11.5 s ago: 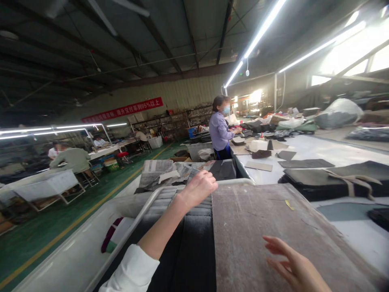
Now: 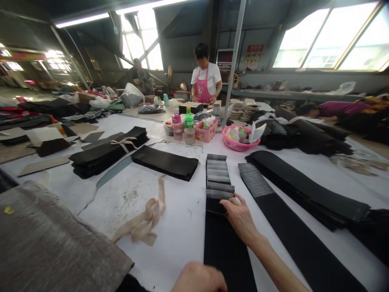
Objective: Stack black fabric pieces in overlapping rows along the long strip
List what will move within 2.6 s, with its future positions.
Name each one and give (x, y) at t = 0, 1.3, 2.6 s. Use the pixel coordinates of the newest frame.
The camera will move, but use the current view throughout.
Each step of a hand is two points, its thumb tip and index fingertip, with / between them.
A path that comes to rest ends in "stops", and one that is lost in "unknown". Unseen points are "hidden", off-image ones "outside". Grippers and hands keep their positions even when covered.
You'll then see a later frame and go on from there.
single black fabric piece: (297, 237) (297, 237) (320, 260)
right hand: (229, 209)/(222, 208) (237, 233)/(239, 215) (281, 227)/(280, 225)

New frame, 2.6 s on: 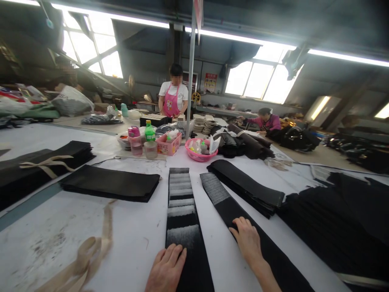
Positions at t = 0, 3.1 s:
single black fabric piece: (258, 247) outside
left hand: (173, 260)/(187, 249) outside
right hand: (234, 227)/(233, 225) (227, 282)/(219, 272)

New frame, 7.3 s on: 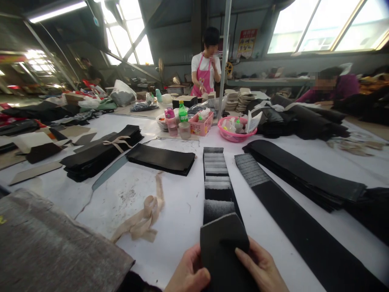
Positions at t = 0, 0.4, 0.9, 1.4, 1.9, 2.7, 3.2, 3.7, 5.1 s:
single black fabric piece: (226, 258) (230, 259) (227, 251) (227, 246) (226, 240) stops
left hand: (209, 259)/(221, 250) (224, 255)/(229, 236) (214, 244)/(219, 231) (210, 211)/(206, 221) (210, 209)/(205, 218) (209, 207)/(205, 218) stops
right hand: (239, 247)/(229, 239) (241, 229)/(243, 240) (234, 215)/(238, 222) (233, 211)/(237, 220) (233, 207)/(238, 216) stops

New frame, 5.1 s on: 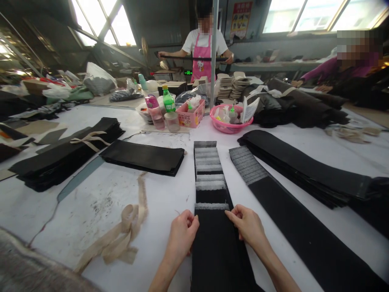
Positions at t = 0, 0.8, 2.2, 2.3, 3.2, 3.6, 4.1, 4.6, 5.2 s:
single black fabric piece: (220, 253) (218, 258) (220, 266) (220, 266) (219, 262) stops
left hand: (197, 215)/(195, 226) (192, 219)/(196, 208) (197, 217)/(201, 216) (199, 214)/(200, 217) (204, 211)/(205, 211) (204, 213)/(208, 209) (205, 215)/(210, 207) (203, 216)/(207, 209) (198, 215)/(202, 214)
right hand: (228, 210)/(233, 220) (229, 210)/(234, 218) (215, 207)/(212, 205) (213, 206)/(212, 205) (214, 210)/(211, 211) (214, 213)/(210, 212) (217, 214)/(213, 212) stops

